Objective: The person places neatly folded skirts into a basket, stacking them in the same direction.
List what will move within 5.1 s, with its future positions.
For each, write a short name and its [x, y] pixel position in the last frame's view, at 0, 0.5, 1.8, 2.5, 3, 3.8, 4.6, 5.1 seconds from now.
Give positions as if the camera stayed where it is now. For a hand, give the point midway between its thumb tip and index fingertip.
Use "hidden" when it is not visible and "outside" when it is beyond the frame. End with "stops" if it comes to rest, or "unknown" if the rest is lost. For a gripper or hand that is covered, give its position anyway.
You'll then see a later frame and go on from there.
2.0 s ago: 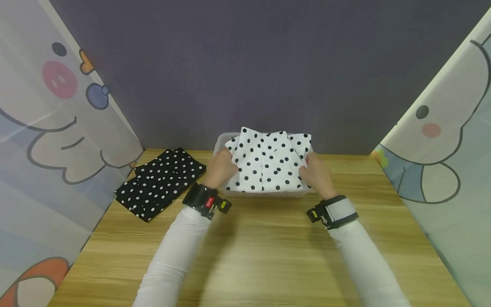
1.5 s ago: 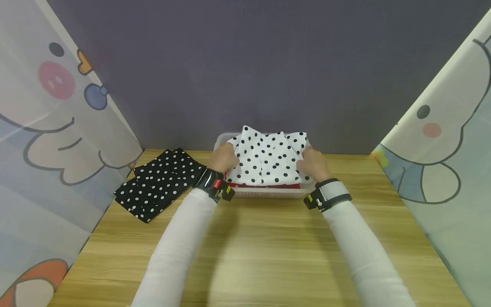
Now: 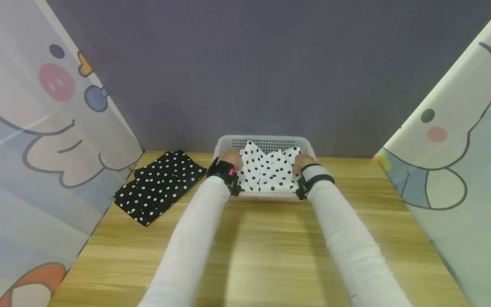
left hand: [235, 165] [235, 167] [238, 177] [229, 209] [210, 215] [175, 190] [163, 191] [161, 203]
right hand: [299, 173] [299, 175] [297, 177] [295, 210] [286, 226] [272, 241] [260, 244] [261, 246]

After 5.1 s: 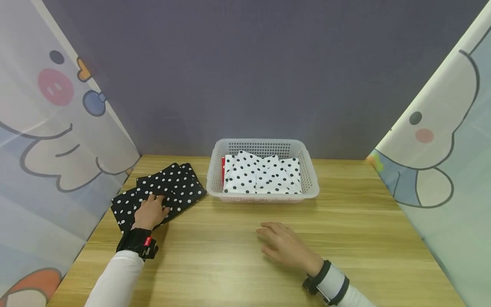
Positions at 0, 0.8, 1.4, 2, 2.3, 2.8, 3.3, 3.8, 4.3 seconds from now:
black folded skirt with white polka dots: [159, 196] [164, 221] [176, 240] [194, 248] [209, 249] [233, 246] [251, 244] [261, 243] [265, 242]
left hand: [159, 206] [162, 236] [174, 257] [192, 268] [207, 268] [231, 265] [234, 254] [224, 245] [226, 244]
right hand: [259, 246] [258, 246] [252, 246] [251, 246] [249, 249] [268, 253] [287, 251] [299, 249] [303, 249]

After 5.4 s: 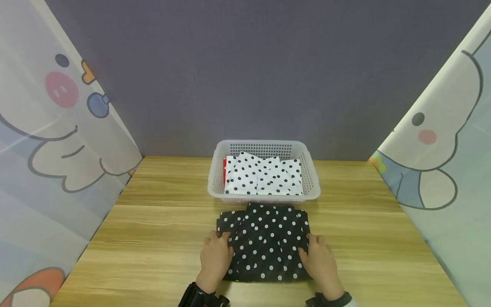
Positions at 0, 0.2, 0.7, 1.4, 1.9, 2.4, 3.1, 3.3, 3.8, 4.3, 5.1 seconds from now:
black folded skirt with white polka dots: [265, 243] [265, 243] [265, 242] [266, 243] [265, 246] [267, 247] [270, 231] [270, 225] stops
left hand: [228, 248] [227, 247] [226, 247] [227, 249] [226, 253] [224, 255] [225, 240] [226, 233] stops
right hand: [308, 249] [308, 250] [310, 251] [307, 251] [306, 253] [311, 256] [314, 243] [314, 237] [312, 236] [314, 235] [315, 232]

